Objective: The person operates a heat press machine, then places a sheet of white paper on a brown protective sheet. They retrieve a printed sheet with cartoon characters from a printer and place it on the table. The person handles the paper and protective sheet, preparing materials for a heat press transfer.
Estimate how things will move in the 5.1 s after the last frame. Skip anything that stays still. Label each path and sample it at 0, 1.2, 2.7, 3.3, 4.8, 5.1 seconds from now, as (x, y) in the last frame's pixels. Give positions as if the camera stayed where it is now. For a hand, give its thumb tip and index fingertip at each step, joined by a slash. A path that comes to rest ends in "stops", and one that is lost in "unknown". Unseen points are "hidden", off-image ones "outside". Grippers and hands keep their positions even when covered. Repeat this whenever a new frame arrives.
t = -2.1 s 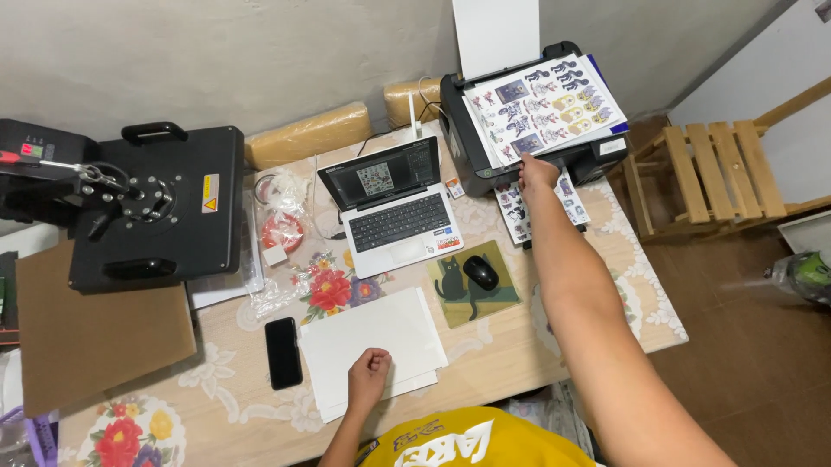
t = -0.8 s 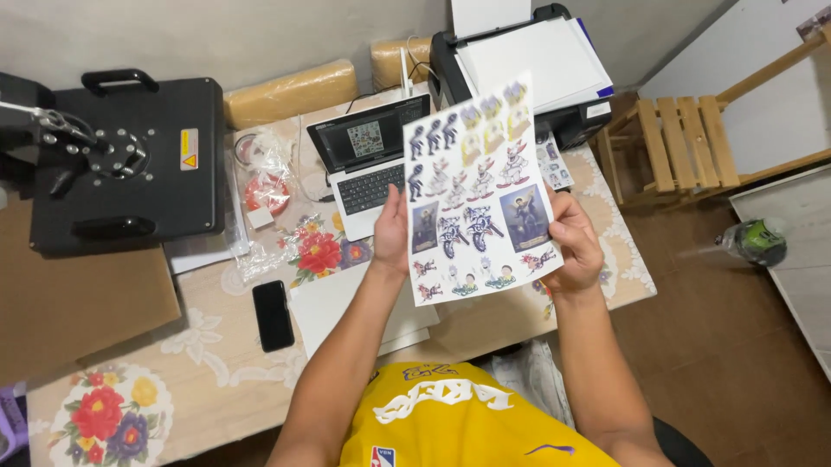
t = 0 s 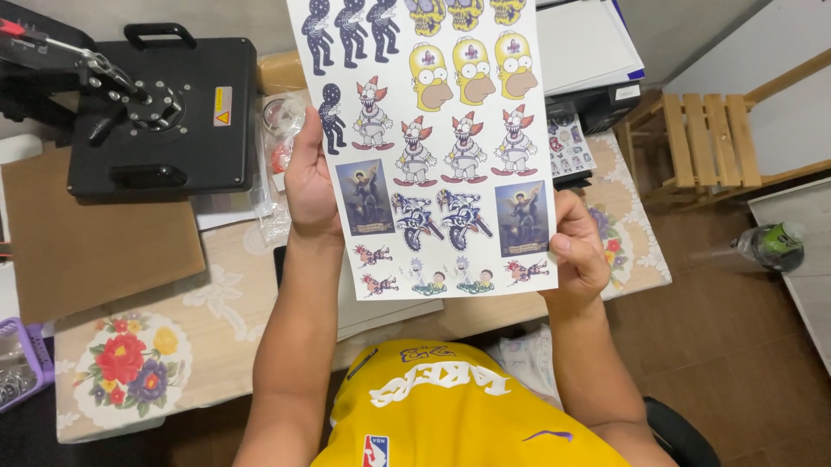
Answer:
printed sheet with Homer, clown and astronaut cartoons: (435, 136) (437, 145) (458, 140) (468, 135) (542, 101) (554, 77)
left hand: (311, 111)/(356, 77) (303, 105)/(349, 71) (341, 102)/(384, 76) (361, 115)/(399, 92) (414, 154)/(429, 143) (395, 196)/(407, 190)
right hand: (556, 241)/(553, 231) (567, 250)/(562, 235) (585, 144)/(527, 152) (588, 137)/(536, 143) (620, 110)/(590, 99) (615, 94)/(594, 84)

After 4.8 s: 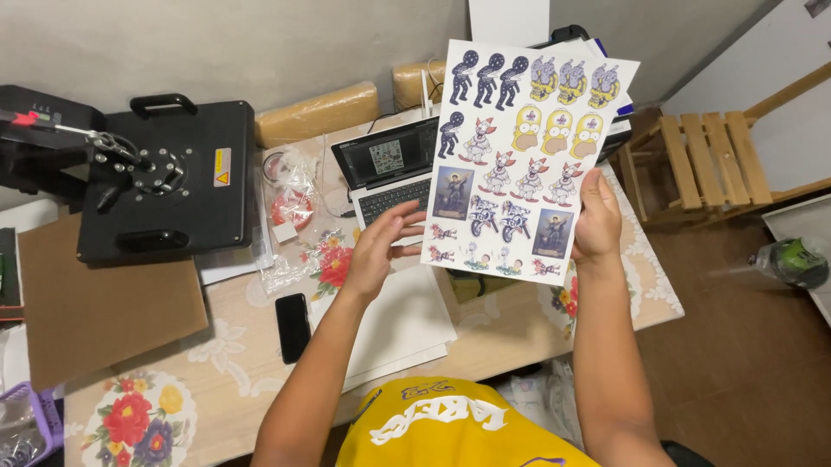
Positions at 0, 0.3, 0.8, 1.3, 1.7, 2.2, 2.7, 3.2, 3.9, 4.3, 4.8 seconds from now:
printed sheet with Homer, clown and astronaut cartoons: (522, 162) (536, 131) (548, 95) (543, 102) (549, 98) (537, 92) stops
blank white paper sheets: (396, 327) (396, 327) (396, 327) (396, 327) (396, 327) (396, 327) (396, 327) (396, 327) (372, 328) stops
left hand: (398, 220)/(415, 204) (385, 255)/(398, 246) (383, 280)/(392, 274) (394, 288)/(402, 285) (405, 293)/(411, 291) (411, 302)/(416, 300) (403, 318)/(406, 318) (348, 380)/(354, 384) (323, 402)/(329, 408) (334, 373)/(323, 371) (339, 375)/(329, 377)
right hand: (600, 169)/(570, 157) (598, 146)/(577, 135) (585, 117)/(578, 110) (566, 131)/(562, 132) (568, 122)/(574, 124) (552, 132)/(560, 132) (438, 281)/(437, 291) (421, 357)/(421, 358) (441, 337)/(448, 329) (429, 337)/(446, 324) (427, 341)/(440, 328)

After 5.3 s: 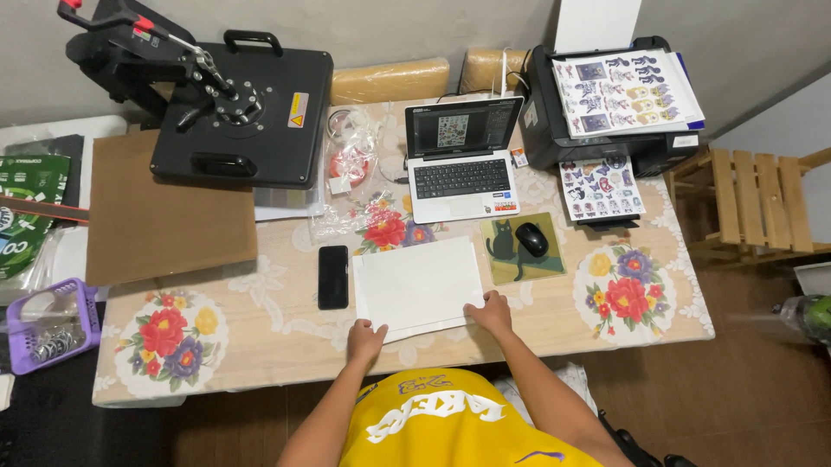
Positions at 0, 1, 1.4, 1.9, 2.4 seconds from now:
right hand: (465, 306)/(484, 298) (466, 309)/(479, 303) (470, 314)/(478, 304) (473, 314)/(477, 306) (449, 317)/(456, 327)

